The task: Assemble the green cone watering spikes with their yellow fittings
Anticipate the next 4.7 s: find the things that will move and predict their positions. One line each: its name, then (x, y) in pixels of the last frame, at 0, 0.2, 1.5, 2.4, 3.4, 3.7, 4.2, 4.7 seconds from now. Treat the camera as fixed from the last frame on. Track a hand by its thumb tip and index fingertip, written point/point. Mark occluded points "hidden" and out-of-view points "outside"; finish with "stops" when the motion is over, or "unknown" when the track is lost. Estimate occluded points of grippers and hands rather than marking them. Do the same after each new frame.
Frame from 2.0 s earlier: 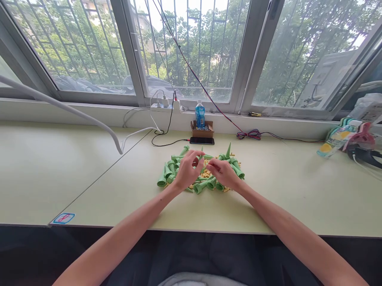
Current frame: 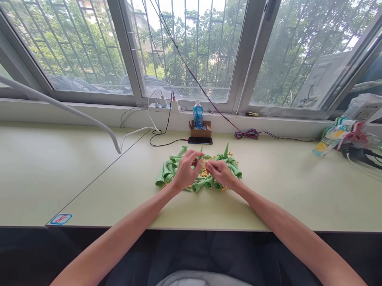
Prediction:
green cone watering spike: (201, 154) (201, 154) (205, 158) (214, 145) (212, 151) (212, 150) (209, 156) (211, 154)
left hand: (203, 160)/(205, 157) (203, 160)/(206, 157) (208, 167)/(209, 156) (206, 163)/(207, 165) (209, 167)/(209, 172) (210, 169)/(209, 172) (207, 172)/(205, 173) (209, 173)/(206, 178)
right hand: (206, 163)/(212, 173) (206, 163)/(211, 173) (208, 160)/(211, 163) (219, 139)/(218, 142) (212, 141)/(213, 146) (212, 142)/(213, 138) (217, 160)/(215, 156) (207, 159)/(205, 162)

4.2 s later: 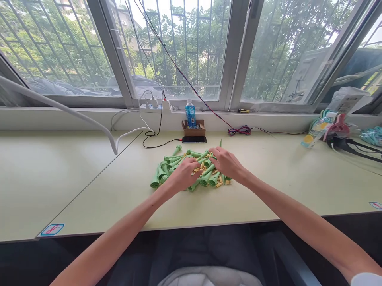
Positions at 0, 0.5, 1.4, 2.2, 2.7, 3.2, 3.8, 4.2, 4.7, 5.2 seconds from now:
green cone watering spike: (204, 155) (205, 152) (207, 149) stops
green cone watering spike: (155, 180) (155, 180) (155, 180) (155, 180) (149, 180) stops
left hand: (202, 170)/(200, 172) (204, 171)/(201, 177) (212, 185)/(211, 179) (201, 183)/(202, 167) (192, 179)/(199, 173) (188, 176)/(195, 171) (194, 172)/(198, 174) (193, 168)/(195, 175) (184, 170)/(196, 166) (189, 172)/(193, 174)
right hand: (211, 158)/(209, 154) (202, 157)/(200, 161) (208, 143)/(206, 142) (199, 185)/(196, 173) (207, 181)/(202, 178) (213, 180)/(206, 178) (204, 173)/(200, 173) (210, 174)/(205, 176) (208, 172)/(203, 172) (206, 173)/(199, 171)

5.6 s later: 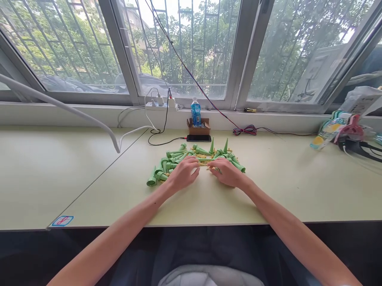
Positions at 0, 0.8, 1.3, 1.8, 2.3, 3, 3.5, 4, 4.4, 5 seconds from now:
green cone watering spike: (152, 178) (152, 178) (153, 174) (153, 170) (214, 156) (209, 158) (206, 156) (201, 156) stops
left hand: (200, 169)/(202, 172) (205, 183)/(202, 190) unknown
right hand: (212, 170)/(207, 168) (185, 155)/(183, 155) (154, 178)/(152, 186) (161, 170)/(157, 176) (213, 161)/(209, 152) (211, 161)/(211, 155) (217, 153)/(215, 152) (210, 168)/(212, 168) stops

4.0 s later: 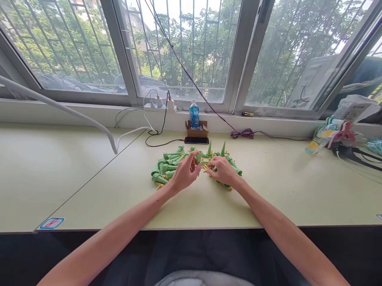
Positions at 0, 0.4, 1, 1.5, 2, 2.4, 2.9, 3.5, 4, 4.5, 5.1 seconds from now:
green cone watering spike: (198, 158) (199, 159) (199, 159) (197, 158) (198, 159) (198, 159) (198, 161) (198, 161) (198, 162) (199, 171) (199, 174)
left hand: (201, 165)/(201, 155) (201, 166)/(202, 156) (202, 166)/(202, 157) (200, 164)/(199, 154) (200, 165)/(201, 155) (200, 166)/(202, 156) (199, 167)/(203, 158) (200, 166)/(202, 158) (200, 165)/(202, 158) (203, 169)/(204, 161) (203, 173)/(204, 166)
right hand: (207, 170)/(209, 171) (207, 170)/(210, 172) (208, 168)/(209, 172) (207, 164)/(207, 165) (207, 164)/(207, 167) (208, 164)/(208, 168) (208, 165)/(208, 170) (209, 163)/(208, 167) (206, 166)/(204, 160) (206, 168)/(205, 169) (206, 172)/(204, 172)

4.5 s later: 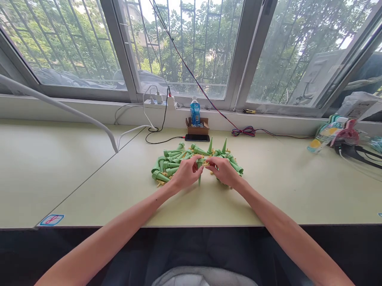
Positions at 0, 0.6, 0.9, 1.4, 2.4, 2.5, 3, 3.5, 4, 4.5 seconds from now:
green cone watering spike: (199, 168) (200, 172) (201, 175) (201, 175) (201, 170) (202, 170) (202, 167) (202, 162) (204, 155) (202, 165)
small yellow fitting: (205, 164) (205, 167) (206, 168) (206, 169) (207, 164) (207, 164) (207, 163) (207, 161) (210, 157) (209, 162)
left hand: (204, 167)/(205, 159) (204, 170)/(204, 164) (204, 173)/(204, 167) (204, 174)/(204, 167) (207, 167)/(201, 161) (208, 167)/(201, 162) (207, 168)/(203, 162) (205, 165)/(203, 161) (201, 152)/(201, 159) (203, 155)/(205, 167)
right hand: (207, 166)/(206, 166) (206, 170)/(204, 169) (207, 172)/(205, 172) (208, 171)/(206, 173) (208, 165)/(209, 169) (208, 164)/(210, 169) (208, 162)/(213, 170) (208, 160)/(210, 169) (211, 158)/(213, 164) (209, 162)/(210, 167)

